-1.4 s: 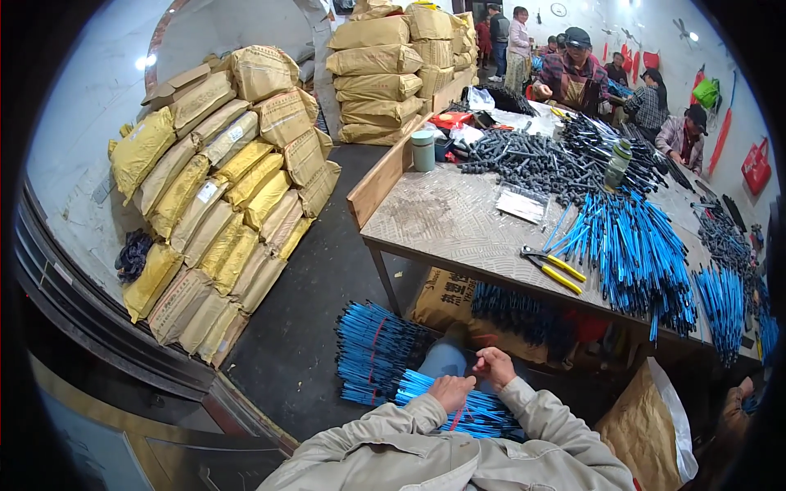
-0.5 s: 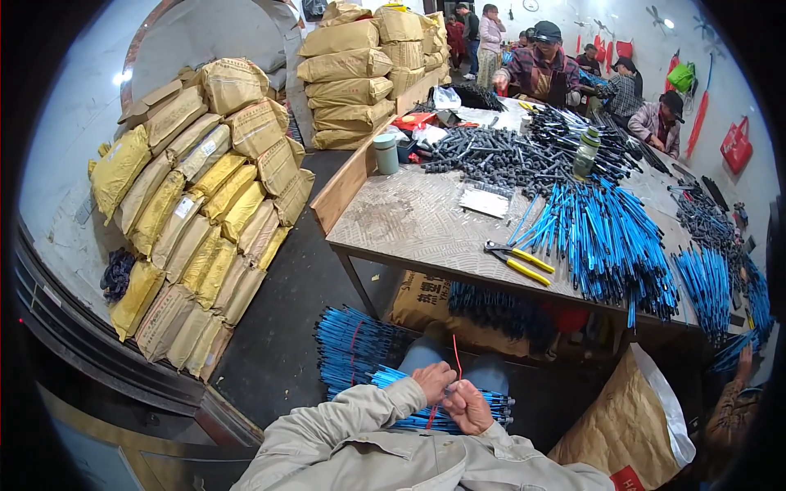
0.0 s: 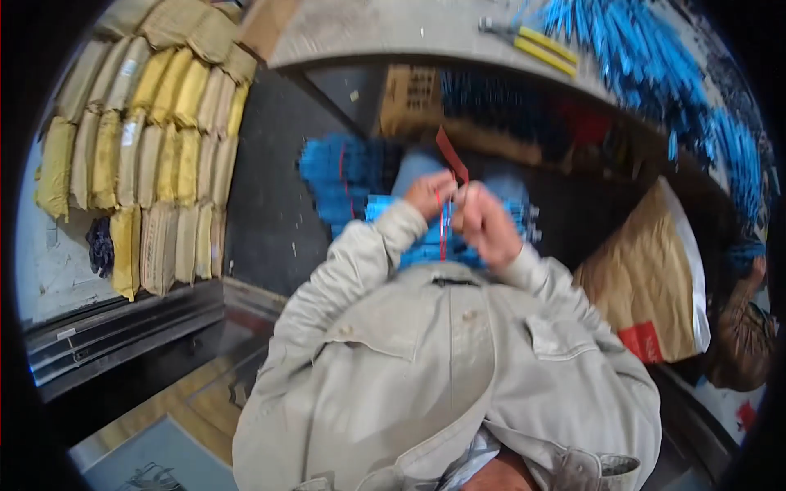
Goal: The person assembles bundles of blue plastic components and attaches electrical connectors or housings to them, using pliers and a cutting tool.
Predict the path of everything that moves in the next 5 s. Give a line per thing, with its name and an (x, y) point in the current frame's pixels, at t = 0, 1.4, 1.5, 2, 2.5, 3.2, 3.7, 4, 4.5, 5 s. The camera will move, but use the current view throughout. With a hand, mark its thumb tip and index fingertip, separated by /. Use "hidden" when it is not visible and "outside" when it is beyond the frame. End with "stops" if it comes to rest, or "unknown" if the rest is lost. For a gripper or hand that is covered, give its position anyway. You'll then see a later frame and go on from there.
red plastic tying string: (447, 199) (450, 219) (448, 219) (447, 217) (448, 214) (451, 218) stops
right hand: (470, 192)/(460, 201) (456, 211)/(461, 210) (454, 210)/(460, 208) (469, 199)/(466, 208) (536, 181)/(540, 161) (452, 219)/(450, 224) (462, 207)/(467, 203) (459, 213)/(465, 217) (460, 203)/(459, 215) (455, 212)/(462, 213)

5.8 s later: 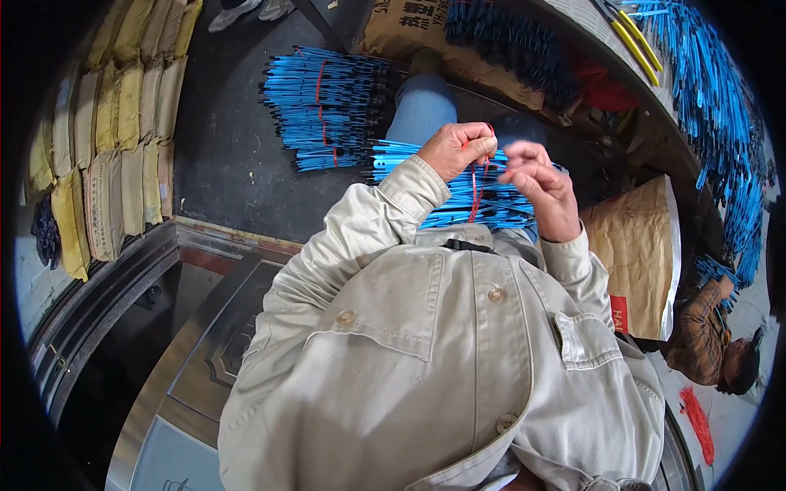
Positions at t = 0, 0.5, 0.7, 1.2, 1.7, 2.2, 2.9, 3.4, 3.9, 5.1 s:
large bundle of blue plastic ribs: (470, 187) (473, 187) (472, 184) (471, 186) (476, 166) (461, 161) (470, 161) (489, 155) (489, 152) (480, 134)
red plastic tying string: (475, 184) (474, 182) (473, 172) (468, 170) (467, 149) (449, 151) (464, 166) (480, 150) (480, 135) (466, 129)
left hand: (495, 143)/(490, 155) (484, 129)/(481, 141) (473, 111)/(474, 126) (466, 137)/(460, 132) (471, 80)/(475, 82) (441, 64)/(443, 67) (474, 136)/(475, 114) (495, 117)/(486, 123) (455, 112)/(449, 112) (477, 46)/(473, 44)
right hand: (513, 174)/(504, 180) (481, 226)/(483, 240) (463, 228)/(469, 236) (456, 230)/(465, 233) (471, 194)/(471, 205) (441, 213)/(449, 215) (438, 219)/(448, 222) (448, 210)/(460, 210) (450, 202)/(462, 202) (489, 182)/(484, 196)

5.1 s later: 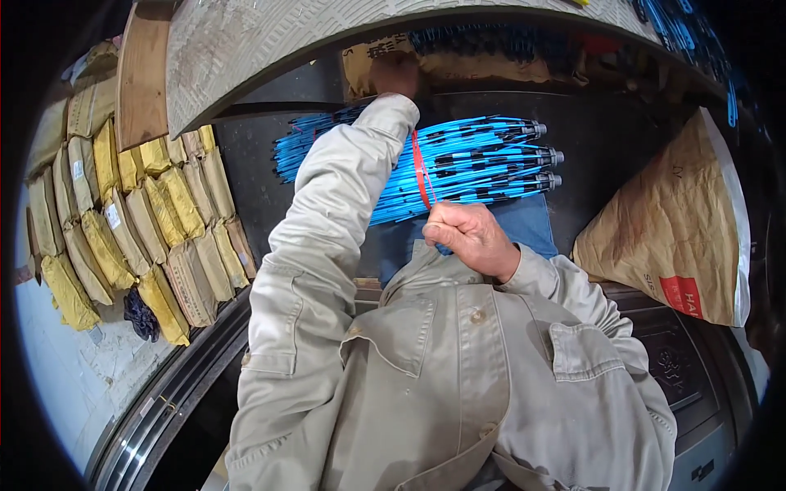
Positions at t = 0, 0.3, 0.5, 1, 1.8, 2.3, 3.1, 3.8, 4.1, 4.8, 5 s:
large bundle of blue plastic ribs: (436, 167) (444, 213) (453, 231) (447, 208) (439, 214) (442, 212) (455, 211) (451, 218) (445, 220) (458, 207) (456, 212)
red plastic tying string: (420, 169) (422, 223) (435, 238) (435, 209) (435, 205) (438, 210) (445, 215) (453, 225) (451, 228) (446, 190) (451, 207)
left hand: (414, 62)/(413, 60) (438, 134)/(442, 139) (435, 153)/(441, 161) (390, 98)/(399, 101) (340, 126)/(330, 119) (422, 202)/(401, 182) (440, 215)/(444, 209) (453, 202)/(455, 194) (453, 199)/(458, 192) (446, 197)/(448, 190) (445, 201)/(448, 182)
right hand: (428, 234)/(434, 246) (478, 290)/(490, 301) (506, 309)/(514, 320) (449, 257)/(459, 265) (447, 245)/(454, 252) (448, 244)/(456, 252) (446, 246)/(455, 252) (494, 132)/(487, 166) (424, 142)/(428, 123) (458, 218)/(461, 214) (466, 193)/(470, 190)

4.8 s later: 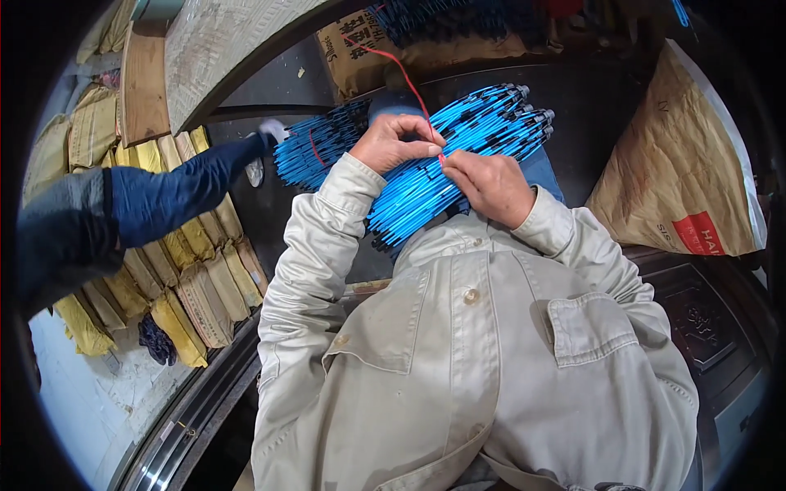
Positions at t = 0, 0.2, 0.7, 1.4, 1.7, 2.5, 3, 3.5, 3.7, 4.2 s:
large bundle of blue plastic ribs: (452, 160) (451, 164) (448, 166) (441, 160) (444, 162) (443, 163) (427, 152) (428, 142) (433, 140) (374, 166)
red plastic tying string: (437, 145) (445, 160) (445, 159) (440, 156) (442, 162) (442, 155) (424, 130) (405, 122) (411, 125) (379, 116)
left hand: (439, 152)/(440, 145) (439, 156)/(439, 139) (442, 154)/(434, 120) (436, 140)/(429, 123) (435, 144)/(434, 140) (433, 161)/(430, 155) (326, 218)/(324, 209) (400, 204)/(394, 190) (406, 204)/(396, 189) (426, 193)/(382, 168)
right hand: (454, 169)/(456, 166) (457, 142)/(460, 138) (451, 142)/(451, 138) (448, 148)/(447, 137) (447, 141)/(450, 130) (452, 121)/(460, 117) (451, 190)/(409, 156) (454, 173)/(396, 139) (457, 181)/(398, 151) (443, 173)/(380, 128)

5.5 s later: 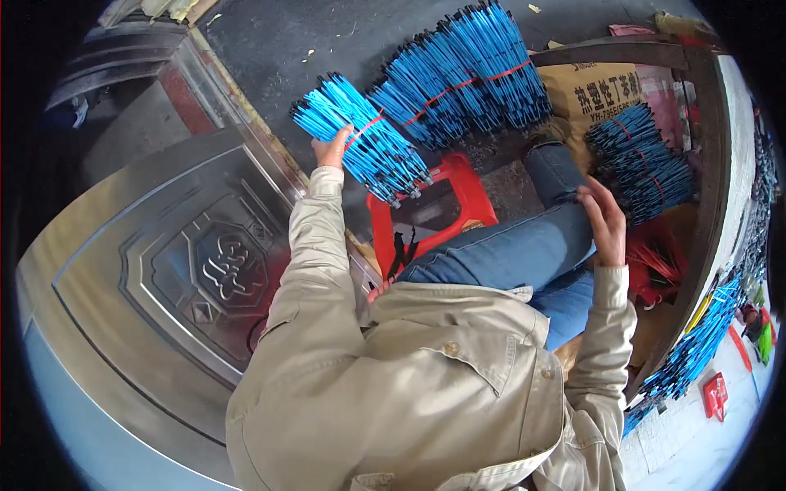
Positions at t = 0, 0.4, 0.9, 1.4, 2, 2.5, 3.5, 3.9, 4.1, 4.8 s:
large bundle of blue plastic ribs: (361, 137) (376, 134) (360, 142) (360, 142) (360, 142) (360, 142) hidden hidden hidden hidden
red plastic tying string: (364, 130) (382, 133) (360, 143) (360, 143) (360, 143) hidden hidden hidden hidden hidden
blue rib assembly with black tips: hidden hidden hidden hidden hidden hidden (746, 316) (750, 332) (741, 311) (710, 300)
left hand: (350, 126)/(331, 126) (374, 133)/(347, 134) (425, 143)/(421, 137) outside unknown
right hand: (587, 197)/(588, 178) (578, 215)/(579, 197) (570, 204)/(571, 190) (598, 285)/(609, 276) (722, 301)/(723, 298) (723, 294)/(718, 293) (748, 325)/(751, 321) (734, 339)/(741, 338) (728, 315)/(731, 306) (724, 336)/(724, 327)

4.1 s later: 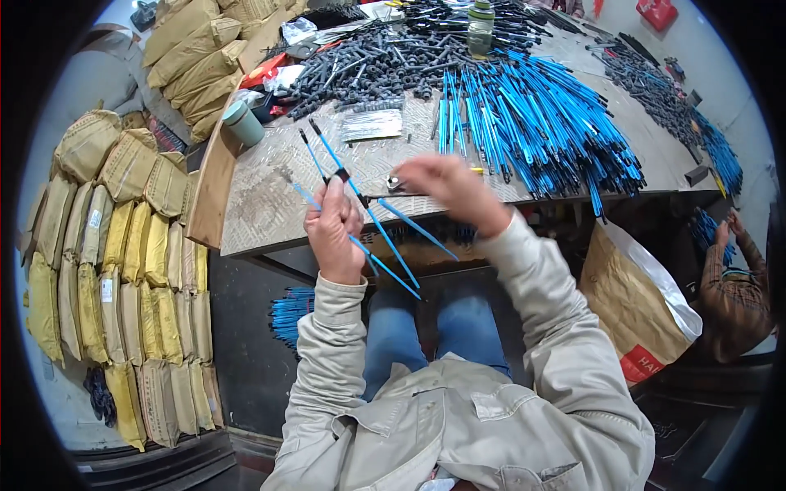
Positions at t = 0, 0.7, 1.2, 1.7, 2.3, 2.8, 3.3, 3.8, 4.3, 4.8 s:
blue rib assembly with black tips: (352, 196) (368, 243) (384, 226) (373, 252) (392, 269) (406, 276) (402, 266) (359, 244) (373, 247) (342, 270)
blue rib assembly with black tips: hidden (504, 113) (408, 225) (379, 223) (399, 261) hidden hidden hidden hidden hidden
blue rib assembly with black tips: hidden hidden hidden hidden (460, 118) (482, 121) (473, 79) (485, 141) (402, 221) (348, 250)
left hand: (341, 186)/(350, 182) (347, 220)/(353, 214) (381, 208)/(380, 204) (350, 209)/(348, 195) (371, 233)/(404, 242) (394, 233)/(421, 249) (391, 228)/(421, 239) (330, 202)/(359, 190) (363, 205)/(366, 193) (344, 247)/(360, 228)
right hand: (413, 164)/(409, 158) (503, 99)/(501, 98) (428, 237)/(424, 221) (468, 154)/(472, 157) (475, 139)/(481, 147) (463, 109)/(475, 118) (464, 60)/(476, 63) (501, 188)/(505, 190) (439, 270)/(445, 270) (425, 113)/(441, 110)

